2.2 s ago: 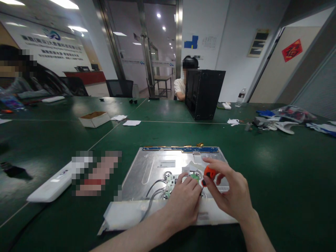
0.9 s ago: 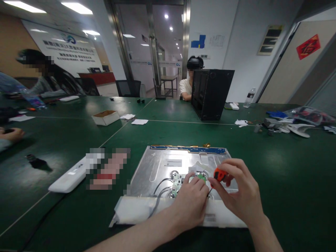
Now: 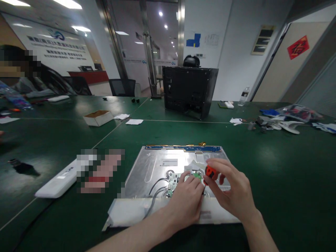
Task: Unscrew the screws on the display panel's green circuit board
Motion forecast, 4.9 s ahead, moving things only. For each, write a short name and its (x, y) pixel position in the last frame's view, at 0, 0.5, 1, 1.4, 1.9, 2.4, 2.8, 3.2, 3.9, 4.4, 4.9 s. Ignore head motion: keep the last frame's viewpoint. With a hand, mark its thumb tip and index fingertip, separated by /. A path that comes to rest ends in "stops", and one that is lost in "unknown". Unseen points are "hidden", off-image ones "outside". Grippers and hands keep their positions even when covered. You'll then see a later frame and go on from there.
right hand: (209, 177)/(207, 166) (209, 178)/(208, 165) (213, 178)/(209, 164) (210, 176)/(207, 164) (209, 175)/(206, 163) (210, 176)/(209, 164) (211, 176)/(210, 164) (210, 176)/(209, 164) (211, 173)/(211, 165) (211, 176)/(215, 167) (214, 177)/(210, 167)

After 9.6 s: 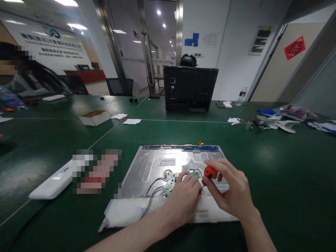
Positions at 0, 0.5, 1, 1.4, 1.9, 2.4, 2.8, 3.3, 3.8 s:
orange-handled screwdriver: (209, 174) (210, 172) (210, 174) (217, 174) (229, 170) (226, 179) (224, 191) (233, 180) (242, 168)
silver display panel: (176, 182) (176, 182) (176, 182) (176, 182) (176, 182) (176, 182) (178, 183) (195, 180) (223, 175)
green circuit board: (184, 183) (184, 183) (184, 183) (183, 183) (184, 184) (281, 168) stops
left hand: (200, 193)/(203, 191) (199, 194)/(203, 191) (199, 194)/(203, 190) (198, 195)/(201, 193) (201, 196)/(202, 190) (155, 194)/(157, 180) (136, 207)/(138, 188) (157, 205)/(157, 183) (199, 204)/(190, 180)
right hand: (208, 178)/(204, 163) (209, 178)/(205, 162) (206, 177)/(205, 166) (209, 175)/(215, 165) (223, 170)/(228, 160) (223, 177)/(219, 175) (222, 190)/(217, 181) (228, 177)/(228, 182) (236, 166)/(238, 170)

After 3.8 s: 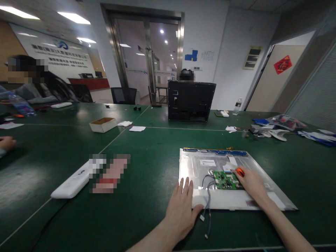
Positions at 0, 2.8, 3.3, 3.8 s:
orange-handled screwdriver: (240, 172) (266, 165) (275, 170) (284, 176)
silver display panel: (223, 177) (270, 170) (271, 168) (272, 169)
left hand: (202, 205)/(193, 183) (257, 203)/(249, 184) (263, 203)/(247, 178) (261, 202)/(245, 178)
right hand: (235, 170)/(236, 175) (261, 163)/(262, 167) unknown

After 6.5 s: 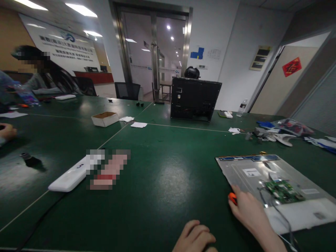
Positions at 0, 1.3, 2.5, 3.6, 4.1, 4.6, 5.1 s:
orange-handled screwdriver: (233, 199) (271, 198) (227, 202) (205, 180) (203, 180) (203, 178) (171, 167)
silver display panel: (270, 185) (211, 190) (176, 187) stops
left hand: (214, 246)/(213, 247) (187, 247)/(184, 213) (132, 219)/(134, 204) (151, 180)/(154, 183) (156, 169)/(159, 172) (163, 170)/(166, 172) (162, 171)/(165, 173)
right hand: (231, 197)/(231, 189) (262, 191)/(266, 190) (225, 198)/(225, 190) (201, 181)/(197, 177) (200, 179)/(198, 181) (200, 177)/(199, 180) (173, 168)/(169, 170)

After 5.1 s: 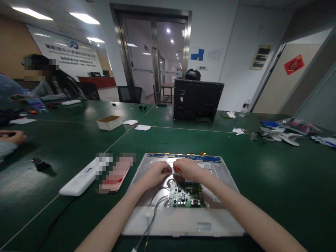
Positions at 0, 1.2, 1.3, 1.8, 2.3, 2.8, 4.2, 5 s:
orange-handled screwdriver: (177, 169) (210, 199) (208, 191) (210, 189) (214, 208) (211, 197) (211, 170) (203, 157)
green circuit board: (187, 195) (186, 192) (186, 185) (186, 183) (186, 196) (186, 195) (189, 191) (189, 191)
left hand: (168, 173)/(171, 175) (168, 172)/(170, 173) (168, 172)/(170, 173) (170, 171)/(170, 173) (170, 173)/(171, 173) (169, 205)/(175, 184) (169, 155)/(168, 169) (175, 158)/(172, 164)
right hand: (179, 171)/(175, 172) (205, 195)/(197, 191) (202, 187)/(199, 189) (205, 183)/(199, 185) (211, 207)/(200, 198) (201, 206)/(196, 184) (208, 159)/(207, 165) (205, 146)/(203, 153)

